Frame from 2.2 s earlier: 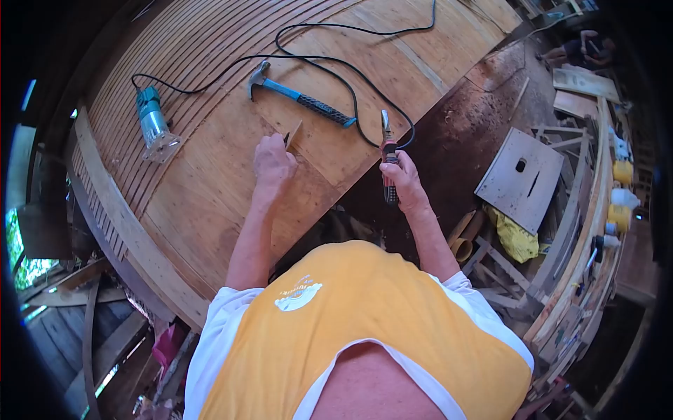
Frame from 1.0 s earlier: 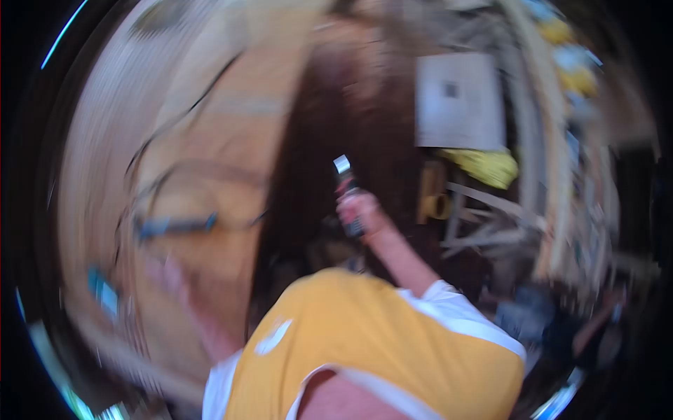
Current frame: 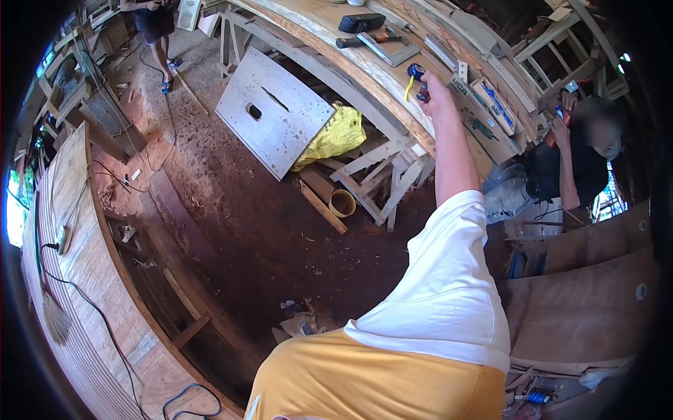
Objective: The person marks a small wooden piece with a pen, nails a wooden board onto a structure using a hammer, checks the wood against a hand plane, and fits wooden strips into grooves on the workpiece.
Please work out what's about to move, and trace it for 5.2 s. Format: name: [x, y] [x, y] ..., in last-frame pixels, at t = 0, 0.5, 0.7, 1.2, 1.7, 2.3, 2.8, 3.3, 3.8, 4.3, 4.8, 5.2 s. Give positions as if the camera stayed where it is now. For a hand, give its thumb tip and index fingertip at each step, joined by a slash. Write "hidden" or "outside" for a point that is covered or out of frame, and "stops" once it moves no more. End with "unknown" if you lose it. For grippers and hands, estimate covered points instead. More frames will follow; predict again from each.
red and black pliers: [424, 93] [428, 77] [420, 69] hidden hidden hidden hidden hidden hidden hidden hidden hidden
left hand: [170, 389]/[163, 391] [172, 395]/[169, 396] [177, 410]/[176, 410] outside outside outside outside outside outside stops
right hand: [419, 75]/[420, 80] [413, 65]/[425, 70] [396, 88]/[421, 75] [215, 336]/[202, 324] outside outside outside outside outside stops

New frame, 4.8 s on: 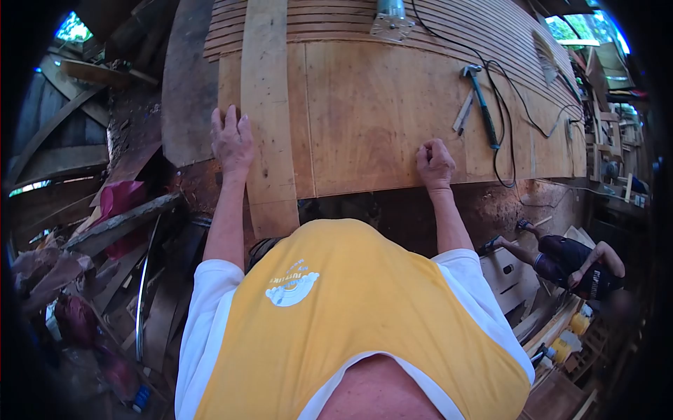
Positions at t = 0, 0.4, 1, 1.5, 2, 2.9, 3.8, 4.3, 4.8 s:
teal corded trim router: [391, 12] [391, 12] [391, 12] [391, 12] [391, 12] [391, 12] [398, 8] [431, 34] [440, 35]
left hand: [246, 117]/[232, 106] [245, 117]/[230, 106] [244, 118]/[231, 107] [244, 117]/[230, 107] [243, 117]/[230, 106] [242, 120]/[229, 108] [409, 13]/[387, 3] [443, 17]/[427, 2] unknown
right hand: [423, 148]/[426, 148] [423, 148]/[426, 148] [423, 148]/[426, 148] [423, 148]/[427, 148] [423, 149]/[426, 149] [432, 101]/[438, 98] [498, 112]/[506, 110] [474, 104]/[478, 88] unknown

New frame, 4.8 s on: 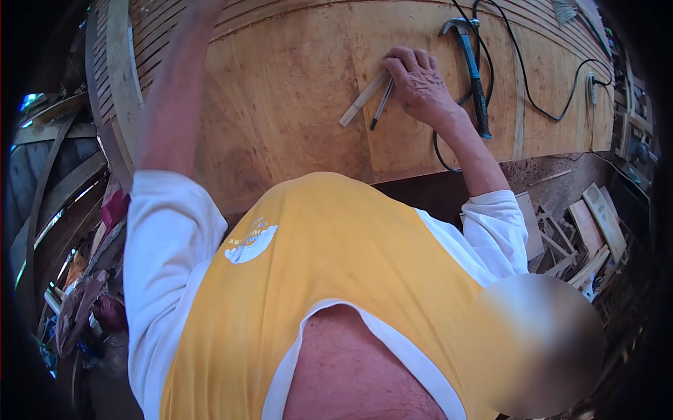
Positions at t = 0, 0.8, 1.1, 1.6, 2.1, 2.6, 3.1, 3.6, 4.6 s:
small wooden strip: [343, 92] [310, 111] [303, 117] [298, 110] [304, 111] [310, 113] [313, 116] stops
black-tipped ballpoint pen: [347, 100] [311, 115] [316, 146] [328, 95] [342, 42] [330, 69] [329, 67] [330, 67] [332, 72]

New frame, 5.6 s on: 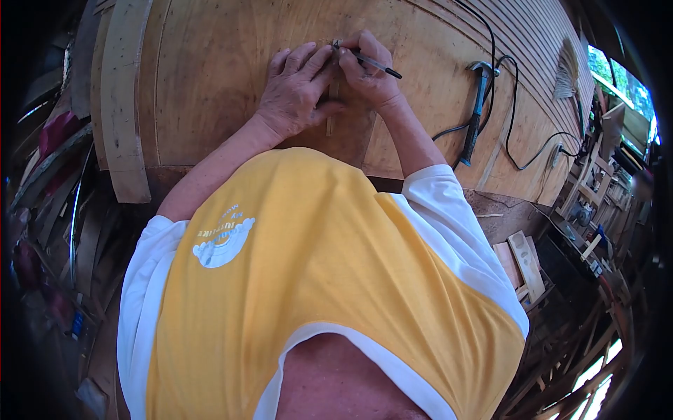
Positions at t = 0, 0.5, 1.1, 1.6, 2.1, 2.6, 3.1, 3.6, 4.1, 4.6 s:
black-tipped ballpoint pen: [370, 61] [384, 45] [382, 43] [381, 44] [381, 53] [373, 55] [373, 58] [379, 54] stops
right hand: [343, 50]/[348, 46] [353, 42]/[356, 39] [353, 45]/[355, 41] [352, 44]/[354, 39] [348, 49]/[351, 46] stops

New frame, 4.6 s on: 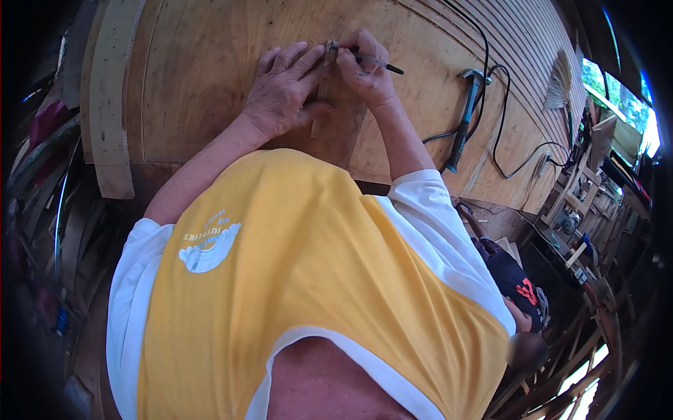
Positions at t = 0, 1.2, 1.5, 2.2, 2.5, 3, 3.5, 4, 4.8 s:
small wooden strip: [322, 89] [323, 89] [323, 89] [323, 89] [323, 89] [331, 94] [293, 87] stops
black-tipped ballpoint pen: [371, 60] [378, 82] [378, 87] [382, 89] [385, 89] [395, 102] [386, 100] [386, 92] [324, 156]
left hand: [323, 106]/[331, 63] [311, 82]/[314, 47] [300, 71]/[311, 44] [301, 75]/[312, 50] [302, 77]/[317, 54] [306, 97]/[323, 83] [284, 87]/[276, 64] [283, 99]/[281, 64] [288, 103]/[302, 75]
right hand: [340, 52]/[346, 50] [351, 71]/[354, 69] [352, 77]/[354, 76] [357, 77]/[359, 77] [360, 76]/[361, 76] [375, 84]/[374, 84] [368, 82]/[367, 82] [367, 73]/[368, 74] [307, 137]/[309, 136]

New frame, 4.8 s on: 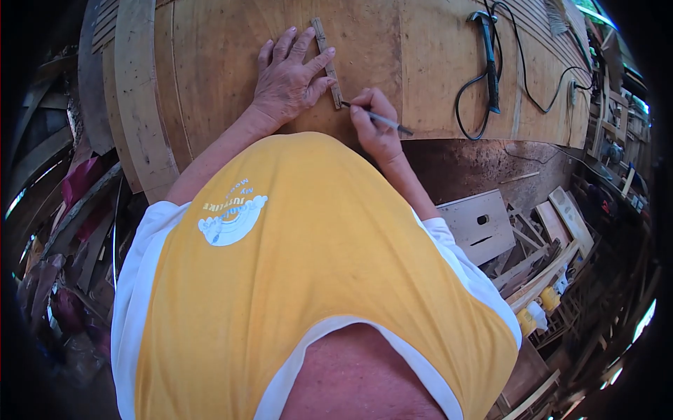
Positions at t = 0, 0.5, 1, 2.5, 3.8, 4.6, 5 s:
black-tipped ballpoint pen: [377, 118] [368, 121] [368, 129] [380, 92] [382, 92] [381, 84] [372, 45]
left hand: [328, 79]/[331, 50] [328, 80]/[331, 50] [328, 81]/[331, 51] [318, 78]/[324, 59] [311, 64]/[323, 48] [323, 78]/[326, 57] [327, 82]/[330, 57]
right hand: [356, 104]/[358, 103] [348, 109]/[350, 107] [350, 114]/[353, 112] [367, 73]/[368, 67] [369, 74]/[367, 68] [367, 66]/[367, 61] [353, 31]/[352, 28]

